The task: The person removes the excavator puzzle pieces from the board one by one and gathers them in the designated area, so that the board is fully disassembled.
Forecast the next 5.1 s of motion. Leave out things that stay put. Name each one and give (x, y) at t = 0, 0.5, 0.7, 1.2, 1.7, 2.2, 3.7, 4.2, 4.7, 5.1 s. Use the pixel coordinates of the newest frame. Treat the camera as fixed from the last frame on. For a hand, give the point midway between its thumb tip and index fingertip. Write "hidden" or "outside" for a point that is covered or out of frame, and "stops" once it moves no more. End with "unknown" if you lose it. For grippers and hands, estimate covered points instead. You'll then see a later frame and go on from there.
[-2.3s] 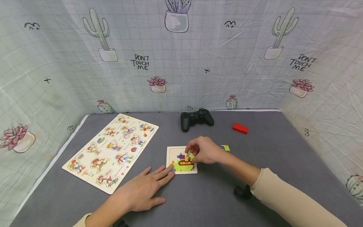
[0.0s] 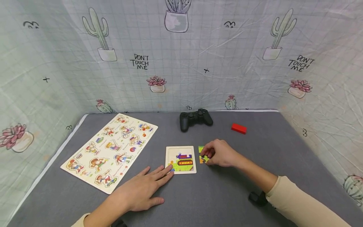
right hand: (203, 161) (202, 160) (199, 159) (191, 158) (183, 158) (180, 158) (179, 160) (177, 160) (177, 160) (180, 159)

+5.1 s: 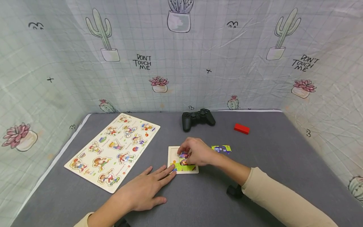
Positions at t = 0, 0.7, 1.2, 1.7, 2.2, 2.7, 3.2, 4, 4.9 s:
purple and red center jigsaw piece: (184, 158) (188, 157) (191, 157) (194, 157) (198, 157) (203, 157) (209, 158) (217, 159) (218, 160)
right hand: (182, 159) (187, 159) (190, 159) (192, 159) (196, 158) (202, 158) (207, 158) (216, 158) (217, 160)

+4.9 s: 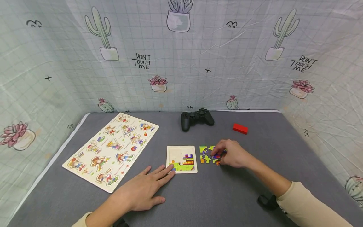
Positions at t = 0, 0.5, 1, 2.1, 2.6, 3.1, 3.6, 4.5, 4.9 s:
right hand: (216, 159) (215, 159) (214, 157) (189, 160) stops

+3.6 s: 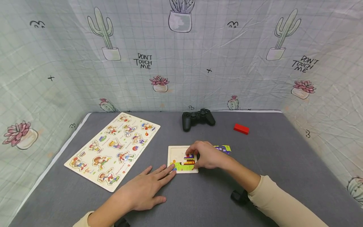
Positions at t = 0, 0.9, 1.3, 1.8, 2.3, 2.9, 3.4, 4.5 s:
purple and red edge jigsaw piece: (190, 158) (190, 158) (189, 158) (189, 158) (190, 156) (194, 155) (199, 155) (209, 155)
right hand: (188, 162) (188, 160) (187, 160) (187, 159) (189, 158) (193, 156) (198, 157) (208, 156)

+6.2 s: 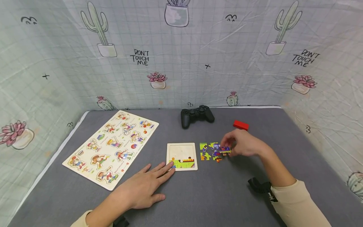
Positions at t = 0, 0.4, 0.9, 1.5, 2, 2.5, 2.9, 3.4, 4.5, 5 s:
right hand: (225, 152) (227, 155) (227, 156) (227, 157) (227, 157) (227, 156) (227, 156) (218, 154) (177, 162) (174, 163)

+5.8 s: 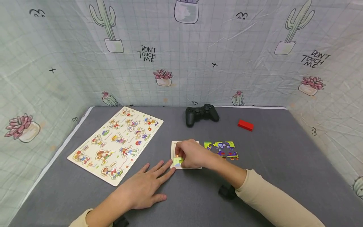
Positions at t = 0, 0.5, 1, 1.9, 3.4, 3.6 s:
green and blue corner jigsaw piece: (178, 162) (178, 162) (177, 161) (181, 158) (200, 160) (202, 161)
right hand: (179, 162) (178, 162) (178, 161) (181, 159) (200, 160) (203, 161)

